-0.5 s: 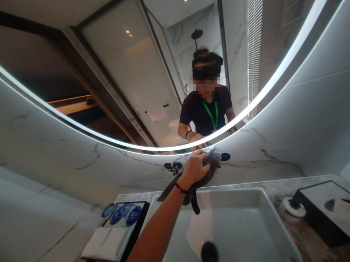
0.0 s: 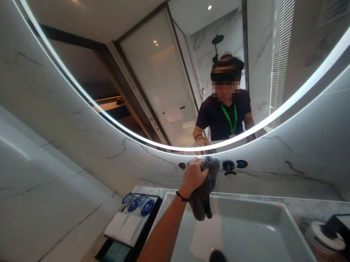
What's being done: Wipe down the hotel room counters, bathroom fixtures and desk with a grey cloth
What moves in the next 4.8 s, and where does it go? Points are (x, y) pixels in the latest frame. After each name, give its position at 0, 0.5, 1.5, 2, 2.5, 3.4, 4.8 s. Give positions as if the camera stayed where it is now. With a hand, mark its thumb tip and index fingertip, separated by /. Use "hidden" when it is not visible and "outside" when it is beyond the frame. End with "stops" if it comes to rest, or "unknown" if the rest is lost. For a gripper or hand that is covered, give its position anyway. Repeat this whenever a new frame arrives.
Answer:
grey cloth: (205, 186) (165, 191) outside (187, 196) (235, 226) outside outside
black tissue box with white top: (342, 231) (342, 231) (342, 231) (342, 231) (342, 231) outside outside
white soap dispenser with black pump: (323, 239) (323, 239) (323, 239) (323, 239) (323, 239) (323, 239) (326, 223)
left hand: (207, 167)/(206, 166) (163, 175)/(162, 177) outside (186, 193)/(184, 183) unknown

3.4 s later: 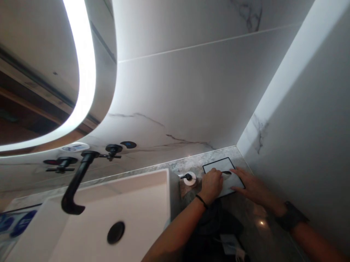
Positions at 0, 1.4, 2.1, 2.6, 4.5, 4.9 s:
grey cloth: (214, 229) (214, 229) (221, 232) (213, 176) (216, 241) (215, 253)
black tissue box with white top: (224, 178) (223, 179) (228, 179) (249, 185) hidden (220, 174)
left hand: (221, 176)/(221, 177) (188, 176)/(190, 177) (221, 229)/(217, 212) (209, 183)/(210, 171) (241, 255)/(242, 246) (195, 200)/(201, 195)
right hand: (235, 186)/(230, 169) (233, 195)/(226, 183) (242, 193)/(231, 180) (260, 201)/(254, 188) unknown

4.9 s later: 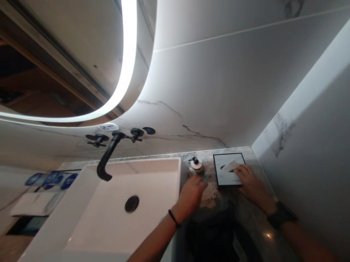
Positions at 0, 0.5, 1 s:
left hand: (202, 189)/(208, 186) (196, 159)/(198, 159) (198, 161)/(200, 161)

